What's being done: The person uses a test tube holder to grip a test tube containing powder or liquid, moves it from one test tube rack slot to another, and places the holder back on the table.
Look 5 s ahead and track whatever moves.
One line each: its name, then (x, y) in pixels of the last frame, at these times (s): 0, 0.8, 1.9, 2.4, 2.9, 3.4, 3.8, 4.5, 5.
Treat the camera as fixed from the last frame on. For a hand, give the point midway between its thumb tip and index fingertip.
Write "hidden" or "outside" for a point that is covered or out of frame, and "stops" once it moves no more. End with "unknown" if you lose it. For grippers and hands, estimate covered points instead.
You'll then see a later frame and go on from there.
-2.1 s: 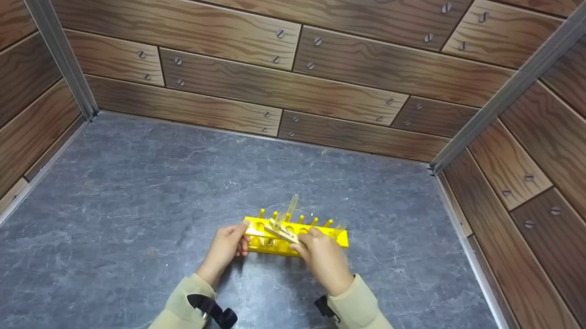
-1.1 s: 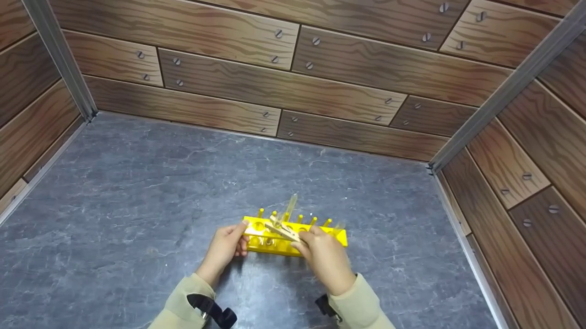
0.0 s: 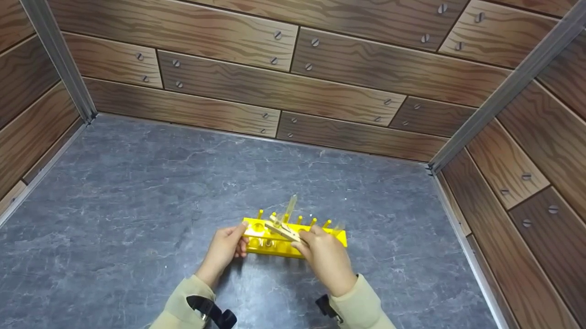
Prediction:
wooden test tube holder: (287, 232) (288, 229) (291, 224) (293, 222) (295, 222) (295, 223) (301, 222) (309, 223) (322, 225)
right hand: (304, 245) (304, 243) (307, 238) (309, 238) (310, 237) (310, 235) (315, 235) (324, 235) (336, 237)

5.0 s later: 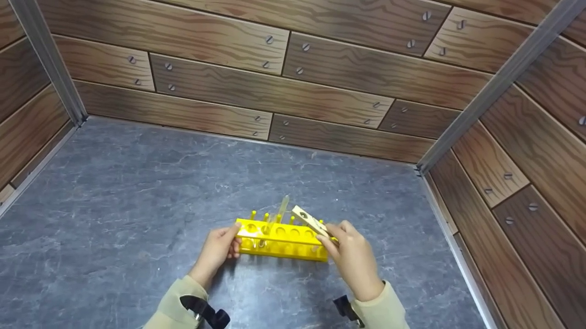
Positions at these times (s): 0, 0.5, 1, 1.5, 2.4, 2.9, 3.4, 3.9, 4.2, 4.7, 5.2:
wooden test tube holder: (313, 224) (319, 223) (325, 225) (333, 226) (344, 227) (351, 230) (353, 232) (353, 236) (354, 238) (354, 242) (356, 247)
right hand: (327, 236) (332, 238) (338, 238) (345, 240) (355, 240) (362, 243) (364, 246) (364, 249) (364, 250) (364, 254) (366, 258)

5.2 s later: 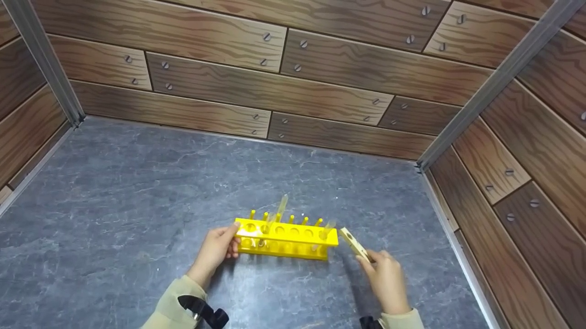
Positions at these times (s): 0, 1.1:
wooden test tube holder: (356, 245) (355, 260)
right hand: (366, 256) (364, 269)

